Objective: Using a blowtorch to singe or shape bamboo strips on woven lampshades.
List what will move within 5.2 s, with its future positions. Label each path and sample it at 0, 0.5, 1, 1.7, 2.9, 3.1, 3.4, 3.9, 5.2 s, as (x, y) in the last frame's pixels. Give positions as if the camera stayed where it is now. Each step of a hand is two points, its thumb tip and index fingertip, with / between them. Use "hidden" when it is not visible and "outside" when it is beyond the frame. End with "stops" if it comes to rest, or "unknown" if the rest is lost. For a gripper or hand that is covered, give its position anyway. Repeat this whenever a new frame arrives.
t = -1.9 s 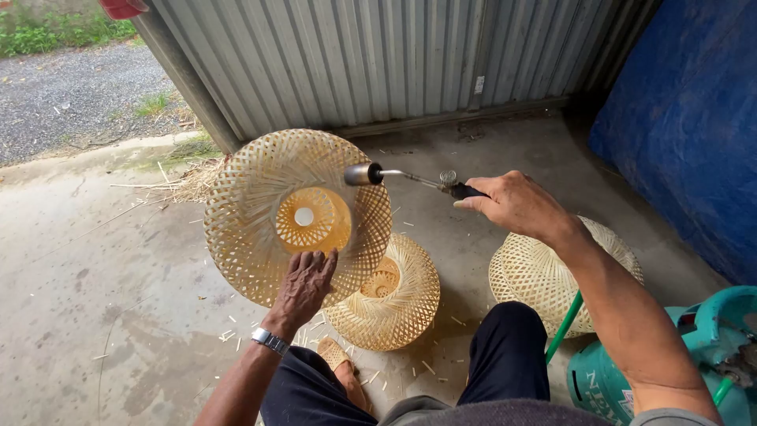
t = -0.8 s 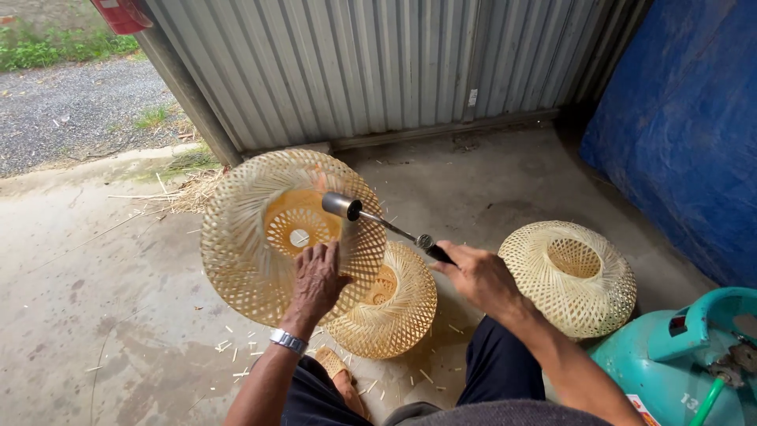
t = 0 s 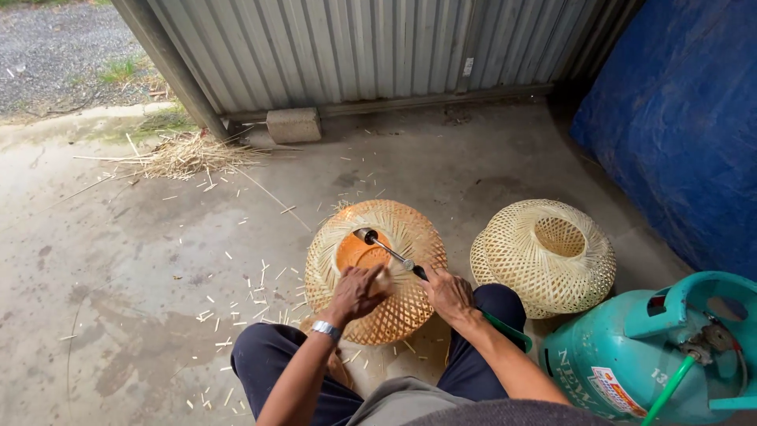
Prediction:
woven bamboo lampshade: (374, 270) (347, 255) (335, 224) (349, 198) (366, 205) (373, 203) (391, 212) (394, 213) (392, 222)
gas blowtorch with green hose: (393, 253) (403, 246) (396, 233) (395, 234) (411, 231) (403, 257) (396, 253) (399, 243) (405, 222)
left hand: (387, 298)/(380, 265) (395, 292)/(388, 271) (376, 278)/(373, 269) (361, 268)/(360, 259) (351, 271)/(355, 259) (346, 274)/(353, 261) (338, 271)/(349, 262) (340, 272)/(353, 261) (372, 283)/(373, 259)
right hand: (420, 284)/(424, 265) (432, 279)/(432, 255) (425, 256)/(422, 245) (435, 253)/(424, 233) (449, 250)/(449, 240) (430, 273)/(436, 260) (431, 275)/(430, 264) (435, 271)/(431, 249) (431, 253)/(436, 227)

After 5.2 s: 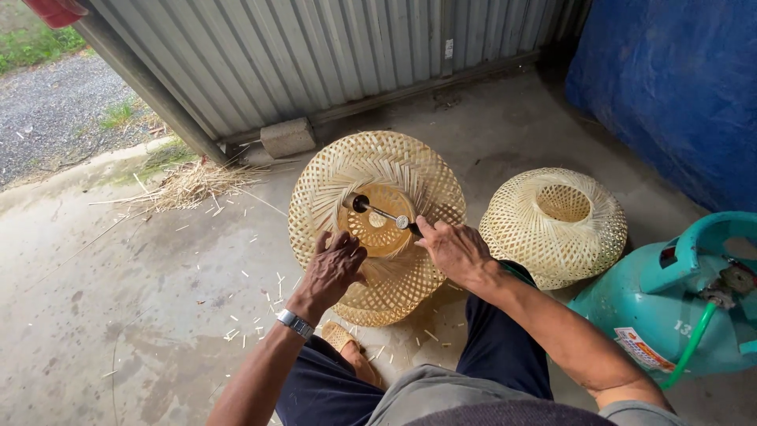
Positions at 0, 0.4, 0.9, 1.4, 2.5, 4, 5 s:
woven bamboo lampshade: (377, 218) (369, 231) (343, 239) (308, 224) (286, 193) (310, 188) (336, 193)
gas blowtorch with green hose: (389, 217) (388, 209) (386, 209) (379, 208) (351, 185) (370, 229) (371, 230)
left hand: (366, 280)/(363, 257) (374, 281)/(365, 254) (378, 277)/(377, 244) (367, 256)/(360, 255) (319, 240)/(323, 244) (337, 271)/(349, 249) (350, 276)/(364, 252)
right hand: (419, 243)/(421, 217) (418, 237)/(419, 211) (429, 230)/(415, 206) (421, 222)/(413, 205) (385, 190)/(383, 184) (399, 234)/(406, 224) (406, 242)/(400, 222)

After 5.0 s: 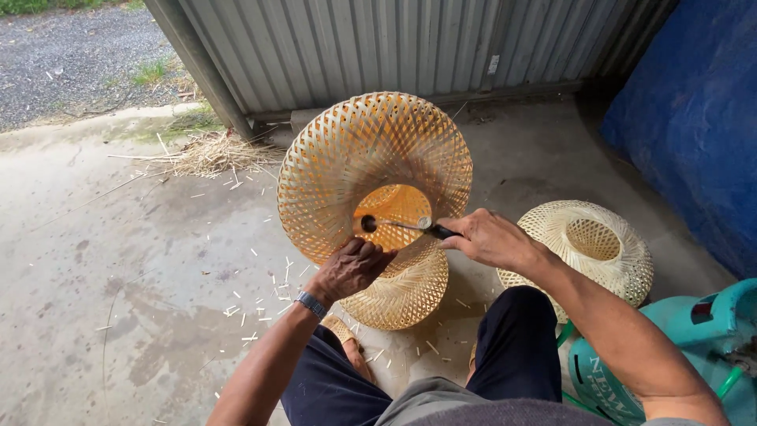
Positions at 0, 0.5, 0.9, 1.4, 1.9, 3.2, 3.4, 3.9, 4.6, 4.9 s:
woven bamboo lampshade: (375, 183) (363, 184) (363, 190) (360, 190) (366, 200) (317, 218) (301, 203) (335, 210) (311, 193) (310, 188)
gas blowtorch with green hose: (407, 226) (420, 204) (415, 195) (419, 204) (401, 195) (450, 212) (451, 238) (443, 253) (446, 241) (451, 239)
left hand: (375, 269)/(394, 248) (373, 269)/(391, 244) (374, 268)/(391, 243) (373, 267)/(391, 241) (389, 263)/(402, 241) (364, 252)/(350, 225) (351, 243)/(330, 221) (283, 196)/(303, 178) (267, 197)/(280, 182) (266, 193)/(277, 178)
right hand: (442, 244)/(437, 223) (451, 233)/(454, 208) (442, 228)/(446, 197) (453, 234)/(453, 209) (426, 213)/(423, 185) (491, 264)/(494, 235) (499, 286)/(503, 261) (478, 306)/(482, 276) (479, 292)/(485, 265) (482, 291)/(488, 265)

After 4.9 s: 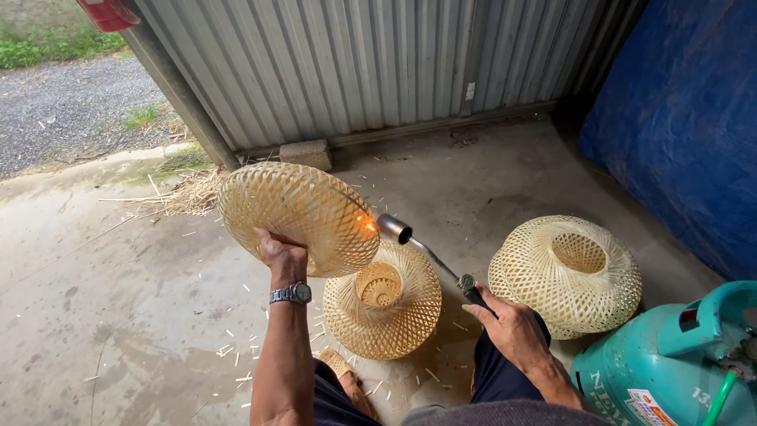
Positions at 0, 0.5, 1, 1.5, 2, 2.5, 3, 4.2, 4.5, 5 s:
woven bamboo lampshade: (299, 219) (282, 195) (271, 192) (279, 206) (278, 202) (288, 222) (285, 210) (275, 212) (263, 201) (275, 219)
gas blowtorch with green hose: (438, 262) (433, 267) (423, 268) (418, 260) (419, 255) (420, 257) (420, 254) (418, 267) (418, 282) (410, 263)
left hand: (255, 227)/(266, 211) (240, 222)/(251, 203) (261, 224)/(272, 215) (253, 224)/(261, 209) (262, 223)/(277, 223) (251, 223)/(260, 205) (256, 228)/(264, 213) (236, 232)/(247, 215) (221, 230)/(235, 211) (243, 238)/(260, 229)
right hand: (472, 312)/(476, 285) (477, 316)/(480, 288) (467, 318)/(467, 290) (457, 308)/(455, 287) (457, 305)/(458, 281) (455, 308)/(455, 281) (455, 304)/(457, 277) (460, 311)/(459, 285) (463, 321)/(462, 295) (454, 313)/(454, 286)

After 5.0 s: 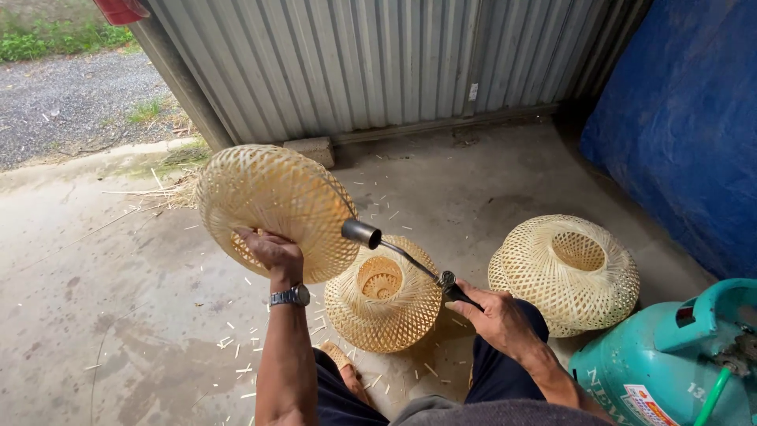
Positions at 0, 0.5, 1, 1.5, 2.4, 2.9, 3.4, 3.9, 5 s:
woven bamboo lampshade: (278, 214) (281, 219) (279, 222) (284, 228) (287, 239) (291, 238) (297, 244) (289, 246) (297, 229)
gas blowtorch with green hose: (412, 259) (413, 261) (409, 254) (408, 261) (410, 252) (406, 256) (407, 255) (409, 251) (439, 191)
left hand: (246, 232)/(263, 225) (248, 236)/(263, 214) (255, 246)/(263, 227) (254, 249)/(268, 225) (261, 251)/(270, 236) (262, 256)/(276, 238) (283, 249)/(287, 247) (306, 250)/(299, 247) (338, 281)/(329, 264)
right hand: (454, 309)/(454, 282) (451, 310)/(452, 282) (448, 307)/(446, 280) (451, 310)/(451, 282) (451, 301)/(448, 278) (449, 302)/(447, 275) (450, 298)/(447, 277) (457, 288)/(454, 261) (488, 228)/(485, 204)

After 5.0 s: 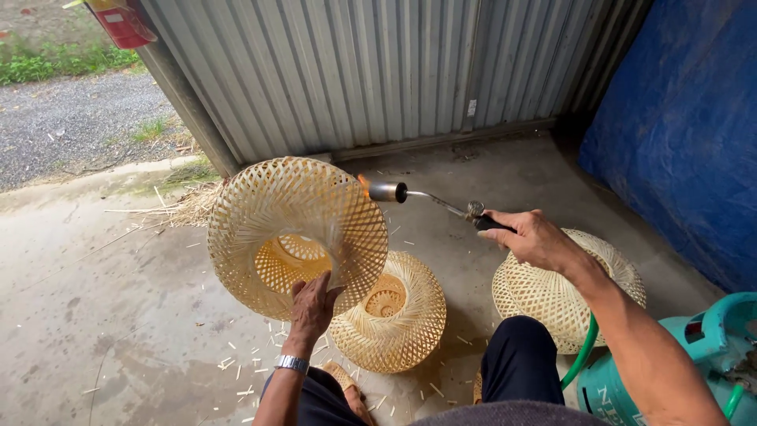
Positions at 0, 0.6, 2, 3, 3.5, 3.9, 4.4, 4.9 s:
woven bamboo lampshade: (298, 238) (302, 239) (325, 253) (334, 256) (328, 249) (301, 265) (304, 294) (294, 301)
gas blowtorch with green hose: (439, 201) (448, 178) (425, 173) (359, 192) (352, 186) (438, 158) (431, 168) (431, 167)
left hand: (339, 290)/(330, 273) (327, 306)/(330, 290) (330, 310)/(326, 309) (335, 303)/(328, 310) (340, 290)/(335, 297) (300, 310)/(303, 275) (227, 315)/(258, 293) (258, 394)/(278, 369)
right hand: (486, 237)/(484, 214) (500, 207)/(493, 189) (476, 186)/(469, 169) (407, 190)/(402, 172) (409, 192)/(402, 168) (497, 166)/(494, 151) (491, 179)/(480, 167) (492, 176)/(481, 168)

